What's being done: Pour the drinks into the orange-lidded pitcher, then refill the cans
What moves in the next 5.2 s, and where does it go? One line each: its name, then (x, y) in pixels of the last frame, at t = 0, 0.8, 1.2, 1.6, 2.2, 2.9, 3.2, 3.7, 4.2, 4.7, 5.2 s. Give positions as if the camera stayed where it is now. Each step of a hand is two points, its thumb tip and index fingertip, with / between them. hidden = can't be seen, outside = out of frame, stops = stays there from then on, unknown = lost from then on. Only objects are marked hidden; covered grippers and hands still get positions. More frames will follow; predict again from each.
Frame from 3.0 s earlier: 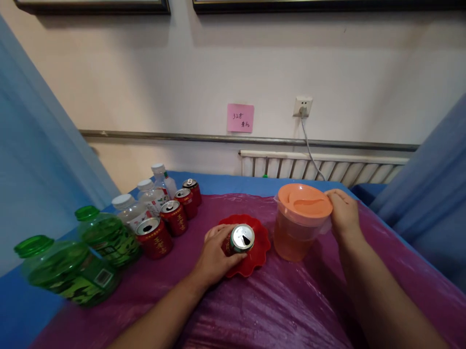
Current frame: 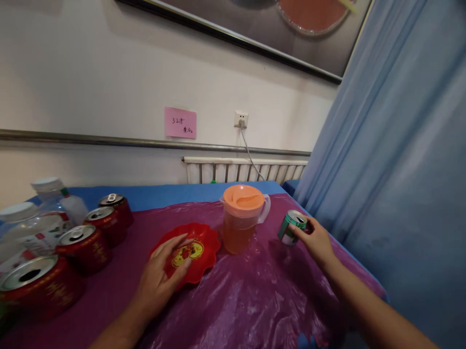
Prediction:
green drink can: (292, 228) (287, 206) (286, 201) stops
red drink can: (42, 288) (42, 288) (42, 288) (42, 288) (42, 288) (42, 288) (42, 288) (42, 288) (64, 287) (148, 260) (195, 248)
left hand: (188, 257)/(187, 238) (182, 262)/(184, 243) (183, 261)/(186, 242) (174, 255)/(176, 242) (143, 259)/(141, 244) (135, 237)/(134, 229) (125, 252)/(128, 243) (66, 297)/(39, 276) (71, 294)/(52, 272) (157, 263)/(131, 233) (195, 264)/(177, 228)

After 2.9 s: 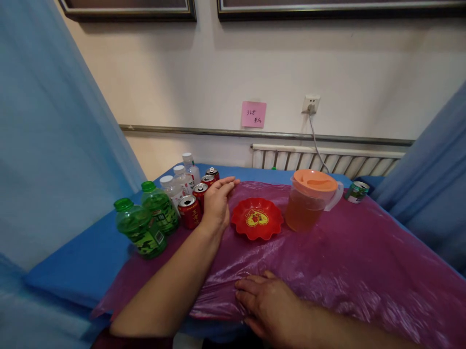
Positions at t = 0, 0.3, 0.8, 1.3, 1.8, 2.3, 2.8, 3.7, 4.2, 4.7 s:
red drink can: (189, 211) (189, 211) (189, 211) (194, 208) (235, 205) (262, 208) (256, 211) stops
left hand: (236, 184)/(233, 180) (231, 191)/(230, 187) (200, 210)/(190, 196) (201, 209)/(194, 196) (247, 204)/(233, 181) (268, 214)/(255, 187) (261, 215)/(255, 199) (257, 210)/(248, 196) (258, 212)/(249, 197) (258, 216)/(250, 199)
right hand: (244, 326)/(233, 303) (243, 325)/(230, 300) (251, 303)/(237, 290) (259, 284)/(248, 275) (267, 242)/(263, 218) (260, 218)/(268, 199) (263, 221)/(268, 200) (347, 169)/(353, 166) (332, 178)/(326, 187) (329, 175)/(326, 184)

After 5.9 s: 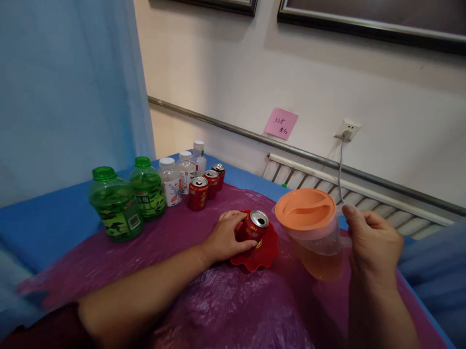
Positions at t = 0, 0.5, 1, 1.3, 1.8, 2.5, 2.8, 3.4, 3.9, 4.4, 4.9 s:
orange-lidded pitcher: (312, 233) (305, 240) (302, 242) stops
right hand: (345, 204)/(349, 220) (335, 208)/(343, 226) (331, 208)/(339, 226) (331, 209)/(338, 226) (329, 210)/(337, 226) (331, 210)/(338, 226) stops

